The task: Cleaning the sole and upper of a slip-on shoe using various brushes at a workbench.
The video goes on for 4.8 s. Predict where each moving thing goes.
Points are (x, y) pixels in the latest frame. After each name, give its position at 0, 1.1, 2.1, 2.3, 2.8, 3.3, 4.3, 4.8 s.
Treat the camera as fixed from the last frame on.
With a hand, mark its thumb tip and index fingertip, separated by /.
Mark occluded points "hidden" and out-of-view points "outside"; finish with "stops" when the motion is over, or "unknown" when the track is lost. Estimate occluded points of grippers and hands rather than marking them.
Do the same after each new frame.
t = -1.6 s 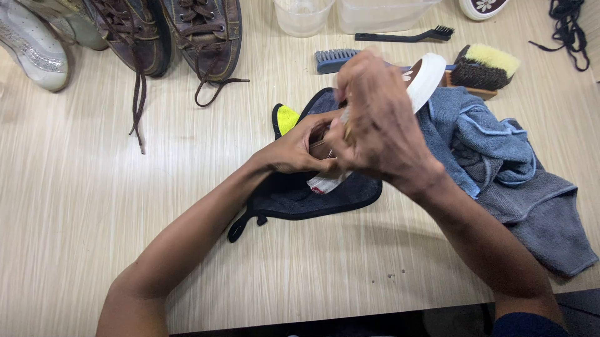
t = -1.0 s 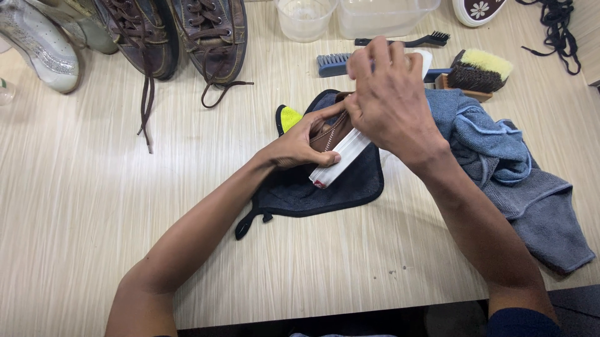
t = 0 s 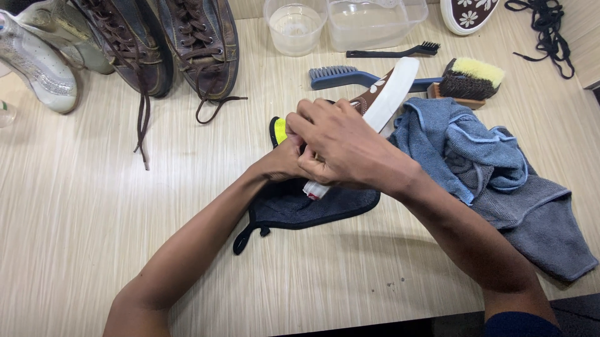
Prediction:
brown slip-on shoe with white daisies: (369, 114) (339, 147) (342, 141) (353, 127) (346, 137) (351, 134) stops
wooden brush with white bristles: hidden (334, 120) (345, 106) (326, 137) (355, 96) (369, 88) (362, 100) (373, 84)
left hand: (325, 176)/(329, 141) (332, 170)/(342, 113) (333, 171)/(342, 109) (330, 171)/(351, 122) (331, 171)/(340, 111) (333, 173)/(342, 113) (333, 173)/(339, 114) (334, 174)/(344, 113)
right hand: (306, 149)/(301, 138) (309, 122)/(332, 86) (330, 102)/(356, 79) (306, 156)/(319, 115) (334, 109)/(352, 72) (350, 96)/(367, 55) (342, 125)/(346, 66) (349, 101)/(362, 48)

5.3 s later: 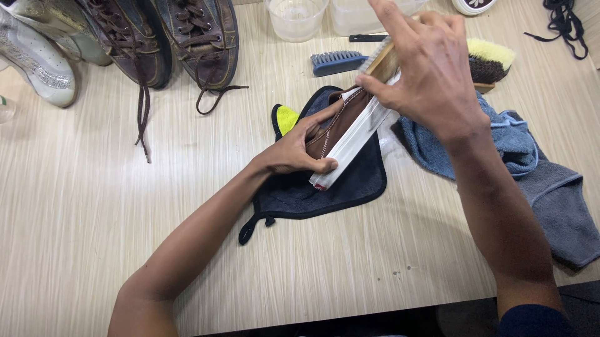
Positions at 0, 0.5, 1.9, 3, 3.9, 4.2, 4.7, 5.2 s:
brown slip-on shoe with white daisies: (356, 120) (363, 114) (309, 107) (269, 76) (296, 125) (309, 121) (321, 113) (320, 114)
wooden brush with white bristles: (380, 64) (330, 138) (402, 91) (400, 96) stops
wooden brush with dark bristles: (483, 76) (483, 76) (483, 76) (483, 76) (483, 76) (483, 76) (458, 67) (459, 71)
dark square cloth with yellow underside: (321, 183) (321, 183) (321, 183) (317, 153) (333, 154) stops
left hand: (338, 164)/(348, 101) (328, 166)/(346, 113) (244, 155)/(312, 115) (279, 169)/(281, 81) (283, 134)/(293, 78) (305, 110)/(287, 81) (304, 119)/(302, 72) (305, 118)/(300, 72)
right hand: (355, 80)/outside (311, 163)/(294, 68) (386, 116)/(396, 90) (284, 117)/(271, 94) (332, 77)/(336, 54) (339, 73)/(341, 45) (441, 83)/(441, 76) (466, 93)/(459, 61)

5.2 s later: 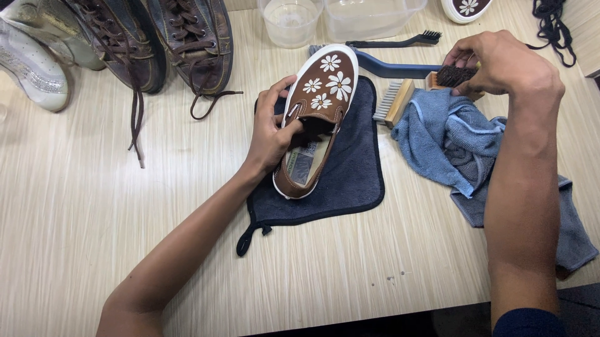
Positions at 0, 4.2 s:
wooden brush with dark bristles: (452, 79) outside
left hand: (301, 124)/(296, 79) (287, 88)/(319, 100)
right hand: (459, 100)/(452, 69) outside

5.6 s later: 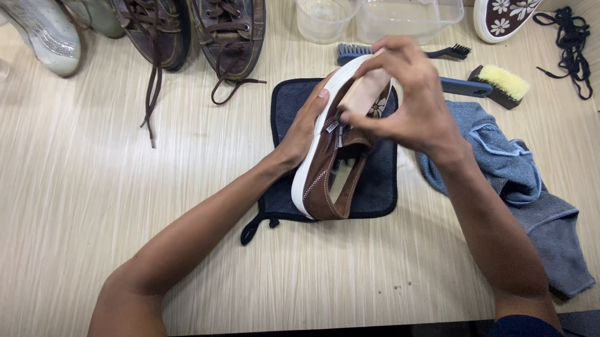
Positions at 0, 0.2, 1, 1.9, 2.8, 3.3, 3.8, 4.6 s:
brown slip-on shoe with white daisies: (339, 140) (339, 153) (341, 138) (340, 135) (333, 135) (329, 133) (328, 132) (333, 134)
wooden brush with dark bristles: (366, 92) (338, 121) outside outside (382, 92) (369, 101) (356, 111) (346, 93)
left hand: (326, 93)/(339, 72) (326, 95)/(338, 75) (325, 91)/(339, 74) (322, 89)/(337, 75) (327, 88)/(326, 69) (314, 127)/(323, 119) (307, 134)/(331, 115) (317, 119)/(320, 128)
right hand: (348, 119)/(361, 80) (326, 139)/(341, 94) outside outside (370, 131)/(392, 75) (362, 125)/(366, 83) (352, 131)/(366, 92) (333, 111)/(339, 68)

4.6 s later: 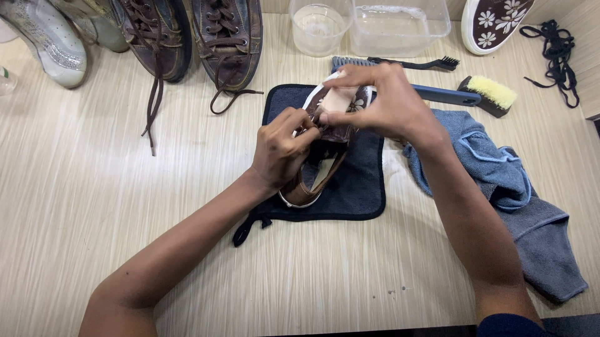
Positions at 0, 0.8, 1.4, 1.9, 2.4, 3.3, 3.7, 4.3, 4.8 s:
brown slip-on shoe with white daisies: (326, 140) (325, 141) (326, 133) (321, 131) stops
wooden brush with dark bristles: (337, 101) (333, 107) (366, 110) (357, 140) (360, 100) (370, 97) (347, 133) (354, 147) (364, 102)
left hand: (310, 127)/(314, 135) (309, 128)/(310, 136) (307, 129)/(328, 93) (302, 126)/(319, 93) (299, 118)/(316, 91) (306, 122)/(317, 93) (301, 135)/(330, 95) (319, 131)/(328, 117) (317, 128)/(330, 96)
right hand: (325, 118)/(331, 78) (319, 110)/(330, 96) (355, 142)/(367, 81) (352, 164)/(353, 113) (352, 100)/(360, 84) (344, 136)/(368, 69) (340, 151)/(348, 98) (358, 174)/(358, 129) (354, 149)/(366, 108)

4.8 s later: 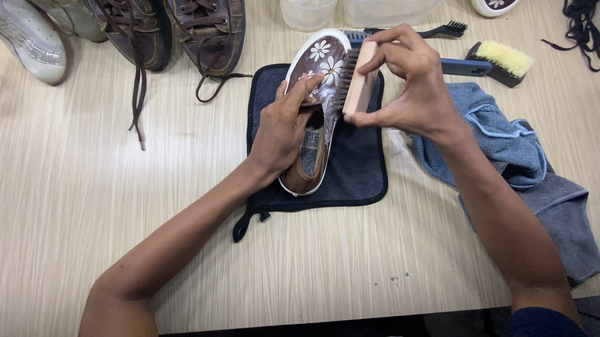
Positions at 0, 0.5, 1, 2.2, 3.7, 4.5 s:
brown slip-on shoe with white daisies: (314, 112) (315, 112) (315, 116) (326, 128) stops
wooden brush with dark bristles: (357, 80) (346, 127) (347, 116) (367, 82) (371, 59) (323, 151)
left hand: (310, 111)/(321, 75) (314, 108)/(320, 75) (320, 113)/(318, 96) (310, 101)/(288, 58) (311, 92)/(329, 81) (311, 90)/(329, 88)
right hand: (349, 133)/(359, 87) (349, 153)/(347, 107) (342, 141)/(345, 102) (355, 113)/(373, 69) (345, 90)/(396, 76) (317, 173)/(363, 139)

